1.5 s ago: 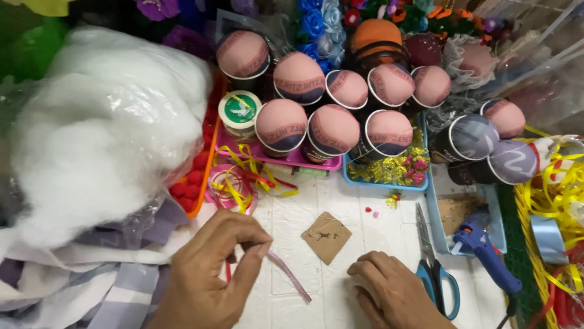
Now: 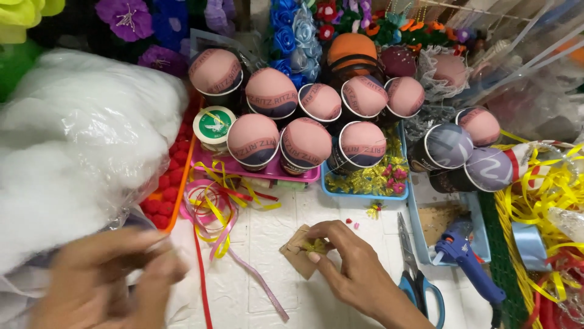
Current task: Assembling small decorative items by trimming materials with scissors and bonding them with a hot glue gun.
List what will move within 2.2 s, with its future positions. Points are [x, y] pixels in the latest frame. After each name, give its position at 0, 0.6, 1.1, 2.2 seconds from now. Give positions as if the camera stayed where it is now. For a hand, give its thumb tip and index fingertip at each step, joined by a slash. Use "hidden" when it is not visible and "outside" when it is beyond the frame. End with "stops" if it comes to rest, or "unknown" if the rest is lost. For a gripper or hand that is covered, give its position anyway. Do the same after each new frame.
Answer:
small brown cardboard square: [300, 252] [311, 256] stops
small yellow ribbon bow: [315, 246] [296, 226] stops
left hand: [162, 260]/[169, 255] [270, 217]/[265, 216] [260, 222]/[251, 224] [282, 243]/[267, 240]
right hand: [314, 253]/[308, 237] [332, 239]/[324, 231] [319, 238]/[315, 225] [358, 236]/[359, 245]

